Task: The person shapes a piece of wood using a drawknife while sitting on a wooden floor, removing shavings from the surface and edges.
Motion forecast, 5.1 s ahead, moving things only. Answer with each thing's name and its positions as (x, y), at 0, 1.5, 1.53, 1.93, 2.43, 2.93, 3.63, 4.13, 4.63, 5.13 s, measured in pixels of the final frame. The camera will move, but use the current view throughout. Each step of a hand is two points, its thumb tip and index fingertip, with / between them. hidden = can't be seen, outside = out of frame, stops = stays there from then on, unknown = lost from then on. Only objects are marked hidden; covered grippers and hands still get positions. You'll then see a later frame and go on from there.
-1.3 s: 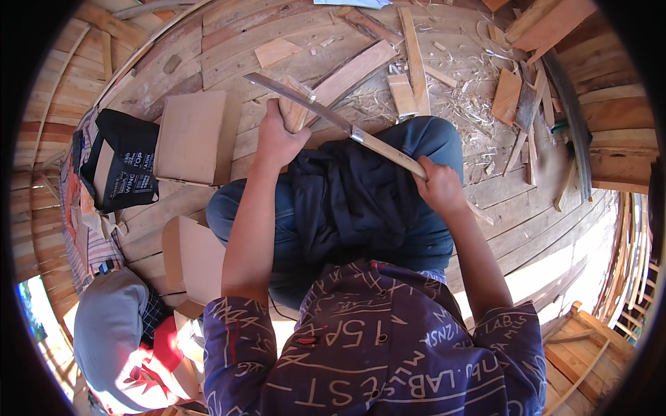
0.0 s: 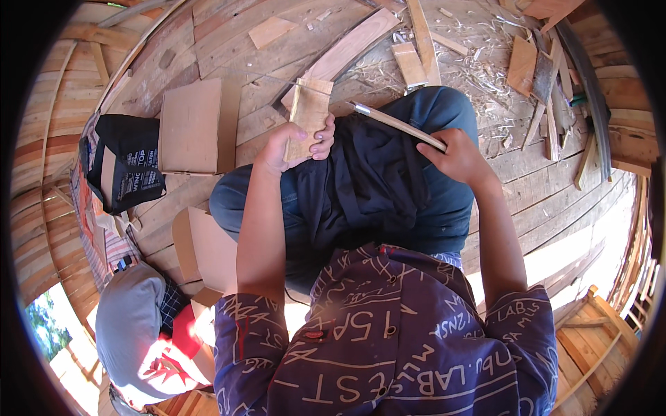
long wooden-handled hand saw: (368, 111) (380, 44) (378, 44) (390, 45) (383, 36) (377, 28) (383, 34) (391, 42) (383, 38) (393, 42)
small flat wooden block: (307, 118) (339, 51) (337, 51) (340, 49) (342, 49) (344, 52) (350, 47) stops
left hand: (301, 136)/(331, 123) (340, 57)/(330, 52) (340, 57)/(330, 52) (342, 56)/(333, 51) (345, 59)/(334, 52) (346, 60)/(331, 51) (349, 59)/(344, 49) stops
right hand: (421, 147)/(430, 150) (419, 70)/(440, 82) (418, 69)/(439, 82) (430, 72)/(452, 86) (419, 67)/(443, 82) (416, 56)/(432, 69) (434, 58)/(441, 58) (441, 68)/(448, 66) (433, 62)/(442, 59) (442, 70)/(451, 67)

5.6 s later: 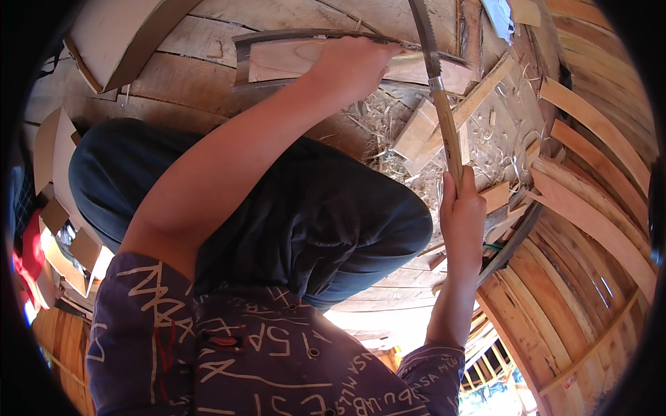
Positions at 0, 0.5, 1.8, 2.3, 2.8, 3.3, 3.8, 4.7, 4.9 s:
long wooden-handled hand saw: (439, 94) (444, 123) (458, 129) (450, 123) (441, 120) (519, 211) (572, 237) (453, 216) (449, 205)
small flat wooden block: (400, 55) (402, 55) (411, 56) (408, 47) (396, 42) (333, 34) (385, 286) (423, 199) (405, 196)
left hand: (381, 68)/(393, 49) (379, 65)/(392, 48) (381, 62)/(399, 51) (379, 58)/(397, 47) (360, 44)/(384, 32) (301, 62)/(310, 34) (363, 323)/(372, 299) outside outside
right hand: (447, 175)/(456, 180) (451, 202)/(459, 208) (469, 211)/(479, 211) (459, 208)/(469, 211) (445, 203)/(456, 207) (425, 261)/(425, 264) (411, 278)/(428, 244) (447, 204)/(440, 194) (436, 201)/(430, 193)

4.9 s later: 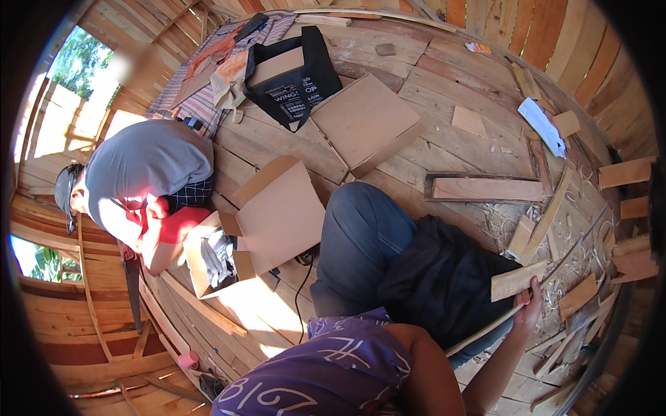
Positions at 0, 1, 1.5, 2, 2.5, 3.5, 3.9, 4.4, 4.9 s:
long wooden-handled hand saw: (545, 281) (590, 219) (572, 209) (536, 247) (526, 253) (525, 243) (528, 238) (532, 220) (534, 217)
small flat wooden block: (517, 281) (513, 275) (519, 211) (515, 188) (524, 190) stops
left hand: outside (521, 275)/(528, 273) (520, 234)/(514, 203) (514, 203)/(510, 175) (521, 206)/(520, 176) (522, 201)/(519, 176) stops
right hand: (537, 278)/(533, 277) (538, 268)/(537, 262) (549, 273)/(553, 255) (531, 277)/(529, 281) (519, 283)/(520, 285) (521, 275)/(523, 278) (525, 271)/(527, 276) (527, 261)/(528, 265) (529, 256)/(531, 260)

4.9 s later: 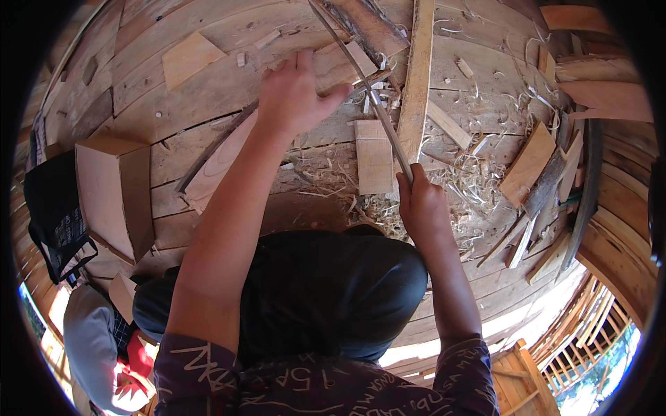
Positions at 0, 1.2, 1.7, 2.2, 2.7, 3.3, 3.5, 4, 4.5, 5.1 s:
long wooden-handled hand saw: (378, 106) (385, 96) (380, 79) (383, 78) (383, 79) (395, 94) (404, 112) (391, 88) (391, 92) (406, 110)
left hand: (345, 88)/(311, 56) (344, 85)/(309, 52) (349, 86)/(312, 52) (343, 81)/(315, 52) (350, 86)/(316, 53) (345, 79)/(311, 49) (346, 81)/(316, 50) (350, 87)/(320, 52) (350, 79)/(313, 52) (348, 69)/(308, 49)
right hand: (402, 178)/(410, 181) (408, 175)/(414, 174) (410, 160)/(417, 158) (414, 166)/(420, 159) (413, 167)/(419, 162) (420, 181)/(425, 177) (425, 198)/(429, 194) (419, 178)/(424, 172) (409, 174)/(413, 166) (415, 189)/(420, 182)

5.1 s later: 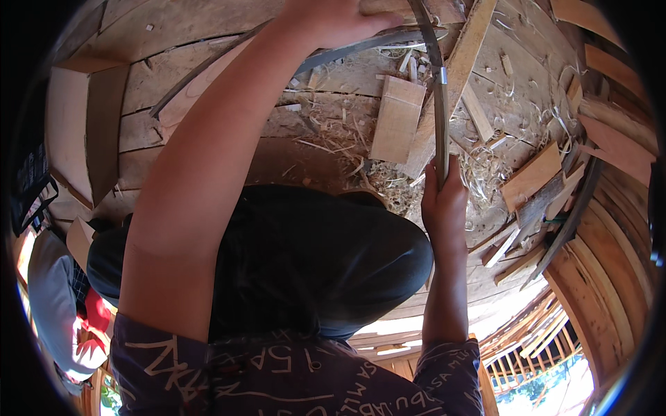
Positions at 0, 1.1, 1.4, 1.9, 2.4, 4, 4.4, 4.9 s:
long wooden-handled hand saw: (441, 82) (420, 24) (434, 13) (471, 220) (418, 185) (443, 200) stops
small flat wooden block: (383, 6) (400, 18) (389, 16) outside (35, 135) hidden hidden hidden
left hand: (398, 18)/outside (395, 26)/outside (396, 37)/outside outside unknown
right hand: (430, 166)/(436, 161) (428, 92)/(435, 85) (439, 80)/(445, 78) (413, 280)/(421, 272) (397, 260)/(415, 258) (405, 255)/(421, 254) (406, 257)/(420, 258) (405, 257)/(417, 260)

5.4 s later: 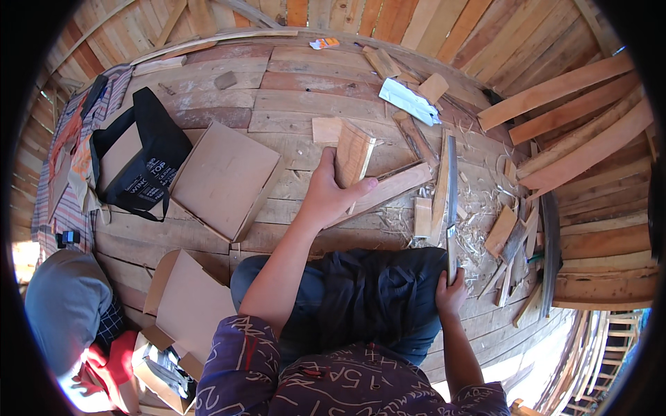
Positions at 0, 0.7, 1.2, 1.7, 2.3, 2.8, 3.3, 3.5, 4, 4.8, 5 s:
long wooden-handled hand saw: (452, 236) (452, 236) (442, 236) (425, 247) (435, 210) (421, 209) (420, 211) (424, 212) (424, 214) (427, 218) (427, 218)
small flat wooden block: (354, 157) (360, 160) (369, 186) (385, 181) (389, 174) (388, 170) stops
left hand: (373, 182)/(349, 154) (376, 189)/(346, 159) (373, 211)/(350, 177) (387, 201)/(373, 170) (395, 187)/(376, 163) (396, 179)/(375, 158) stops
right hand: (446, 272)/(451, 273) (445, 272)/(452, 273) (440, 274)/(448, 271) (433, 282)/(443, 276) (444, 240)/(441, 236) (432, 242)/(433, 237) (430, 243)/(431, 238) (432, 245)/(433, 240) (433, 246)/(434, 241) stops

